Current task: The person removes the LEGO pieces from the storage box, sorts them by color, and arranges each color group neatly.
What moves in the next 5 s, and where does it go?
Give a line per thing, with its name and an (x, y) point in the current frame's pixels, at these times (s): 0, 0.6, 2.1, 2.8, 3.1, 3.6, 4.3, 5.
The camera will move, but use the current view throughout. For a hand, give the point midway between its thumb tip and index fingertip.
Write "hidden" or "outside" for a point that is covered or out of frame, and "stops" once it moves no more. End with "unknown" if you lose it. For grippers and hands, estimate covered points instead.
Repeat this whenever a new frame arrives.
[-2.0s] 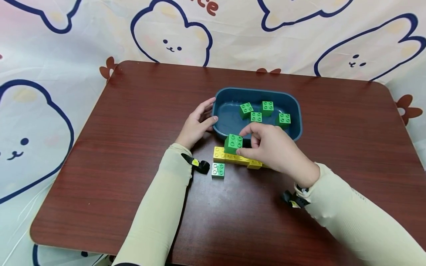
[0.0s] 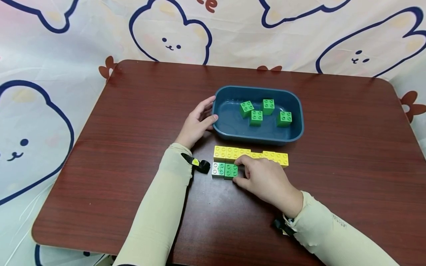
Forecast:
green LEGO brick: (256, 117) (256, 117) (256, 117) (258, 118) (260, 120) (266, 133) (248, 167) (244, 173)
right hand: (231, 172) (230, 172) (254, 116) (256, 117) (259, 122) (265, 135) (248, 169) (243, 174)

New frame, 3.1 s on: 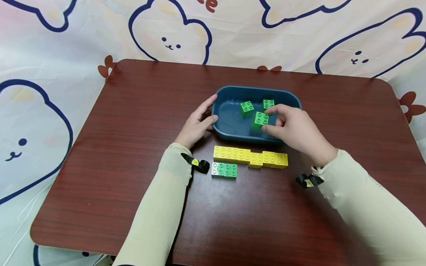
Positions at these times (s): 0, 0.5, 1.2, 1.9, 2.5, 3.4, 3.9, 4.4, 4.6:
green LEGO brick: (260, 120) (265, 133) (248, 167) (244, 173) stops
right hand: (259, 122) (264, 135) (248, 170) (242, 174) (241, 173) stops

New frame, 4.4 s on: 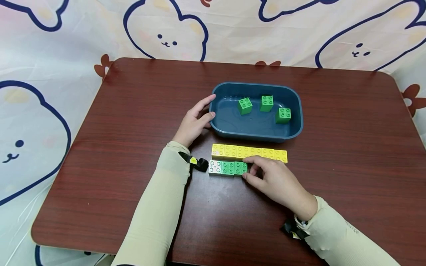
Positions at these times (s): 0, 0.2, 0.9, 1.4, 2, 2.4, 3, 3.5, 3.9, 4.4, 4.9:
green LEGO brick: (245, 106) (245, 106) (245, 106) (245, 106) (245, 106) (244, 108) (251, 115) (255, 149) (259, 167) (255, 171) (254, 169)
right hand: (239, 169) (238, 169) (251, 145) (251, 117) (246, 100) (244, 106) (251, 114) (259, 150) (261, 167) (256, 173) (254, 171)

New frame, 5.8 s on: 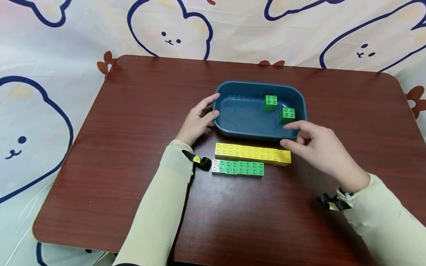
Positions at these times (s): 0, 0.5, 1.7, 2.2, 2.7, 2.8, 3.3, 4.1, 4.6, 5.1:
green LEGO brick: (288, 115) (288, 115) (290, 113) (288, 124) (282, 149) (281, 155) (279, 167) (271, 171) stops
right hand: (277, 136) (292, 118) (290, 113) (289, 126) (284, 152) (283, 156) (279, 168) (270, 174) stops

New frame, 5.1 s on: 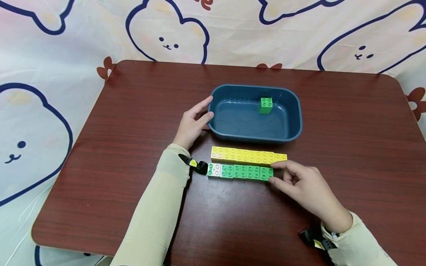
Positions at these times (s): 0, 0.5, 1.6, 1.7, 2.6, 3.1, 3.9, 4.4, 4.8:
green LEGO brick: (266, 105) (266, 105) (266, 105) (266, 105) (265, 106) (263, 111) (267, 130) (271, 148) (280, 156)
right hand: (266, 174) (274, 163) (269, 119) (268, 114) (264, 104) (262, 110) (268, 131) (274, 149) (284, 159)

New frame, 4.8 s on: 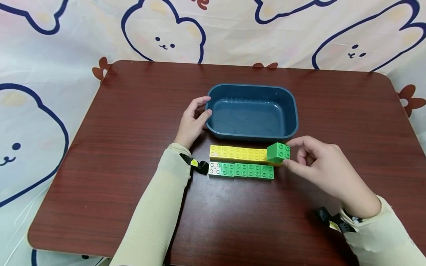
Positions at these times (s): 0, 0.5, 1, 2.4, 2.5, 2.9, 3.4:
green LEGO brick: (278, 153) (286, 165) (284, 171) (281, 173) stops
right hand: (281, 156) (288, 168) (287, 173) (279, 175) stops

